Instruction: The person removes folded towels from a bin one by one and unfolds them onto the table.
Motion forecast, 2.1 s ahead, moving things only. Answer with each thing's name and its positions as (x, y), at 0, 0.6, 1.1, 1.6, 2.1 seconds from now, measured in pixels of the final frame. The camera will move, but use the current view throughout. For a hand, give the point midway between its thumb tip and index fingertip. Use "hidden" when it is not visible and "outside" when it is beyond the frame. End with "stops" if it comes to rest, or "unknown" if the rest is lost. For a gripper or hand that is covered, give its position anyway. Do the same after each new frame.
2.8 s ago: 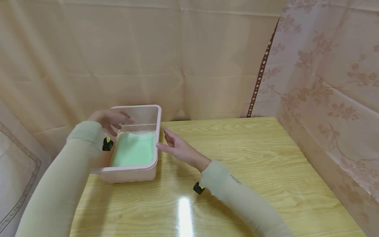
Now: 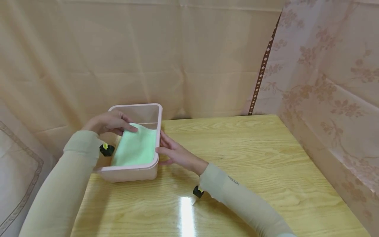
light green towel: (136, 145) (136, 142) (138, 139) (145, 132) (183, 129)
left hand: (138, 131) (139, 121) (148, 113) (160, 104) (177, 99)
right hand: (157, 138) (160, 130) (163, 119) (167, 115) (190, 120)

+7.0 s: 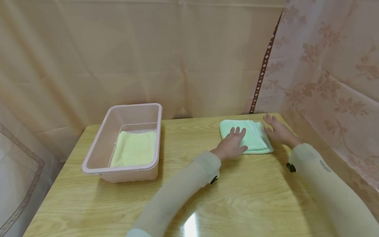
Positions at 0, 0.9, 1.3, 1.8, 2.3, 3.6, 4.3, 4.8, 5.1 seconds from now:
left hand: (246, 137) (253, 147) (250, 150) (251, 147) (250, 145) (227, 138) (214, 143) (228, 152) (230, 154)
right hand: (264, 122) (262, 136) (260, 134) (262, 139) stops

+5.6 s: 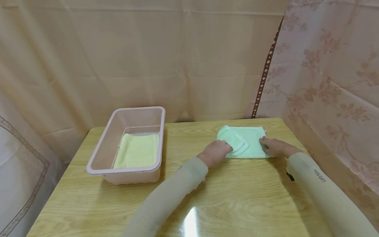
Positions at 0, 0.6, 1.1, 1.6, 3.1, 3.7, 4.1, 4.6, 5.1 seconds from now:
light green towel: (243, 142) (236, 142) (228, 142) stops
left hand: (227, 153) (202, 137) (189, 145) (199, 142) (202, 136) (202, 132) (204, 129) (207, 133) (208, 135)
right hand: (261, 144) (261, 144) (261, 144) (261, 144) (257, 127) (250, 133) (249, 133) (248, 136) (247, 132)

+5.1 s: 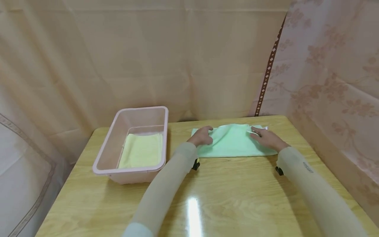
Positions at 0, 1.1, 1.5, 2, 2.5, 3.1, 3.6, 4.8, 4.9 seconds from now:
light green towel: (233, 141) (232, 142) (232, 142) (236, 141) (234, 141) (233, 147) (235, 159) (237, 163) (237, 163)
left hand: (212, 134) (212, 144) (215, 144) (221, 140) (223, 154) (212, 175) (205, 189) (200, 199) (200, 200)
right hand: (251, 131) (252, 133) (252, 133) (256, 127) (265, 144) (275, 161) (286, 174) (286, 180) (286, 182)

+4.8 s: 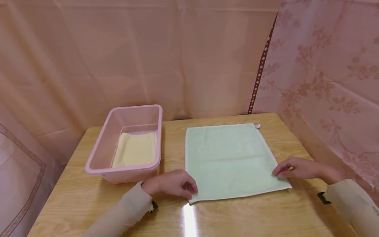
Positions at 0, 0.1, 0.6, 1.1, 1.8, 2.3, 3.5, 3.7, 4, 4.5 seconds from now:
light green towel: (230, 160) (230, 160) (231, 162) (231, 162) (231, 162) (230, 162) (239, 160) (243, 160) (248, 160) (256, 157)
left hand: (195, 197) (194, 197) (195, 197) (206, 172) (204, 151) (206, 155) (219, 156) (222, 156) (227, 156) (235, 153)
right hand: (277, 176) (277, 178) (281, 182) (263, 156) (247, 143) (241, 150) (251, 148) (254, 148) (259, 148) (266, 146)

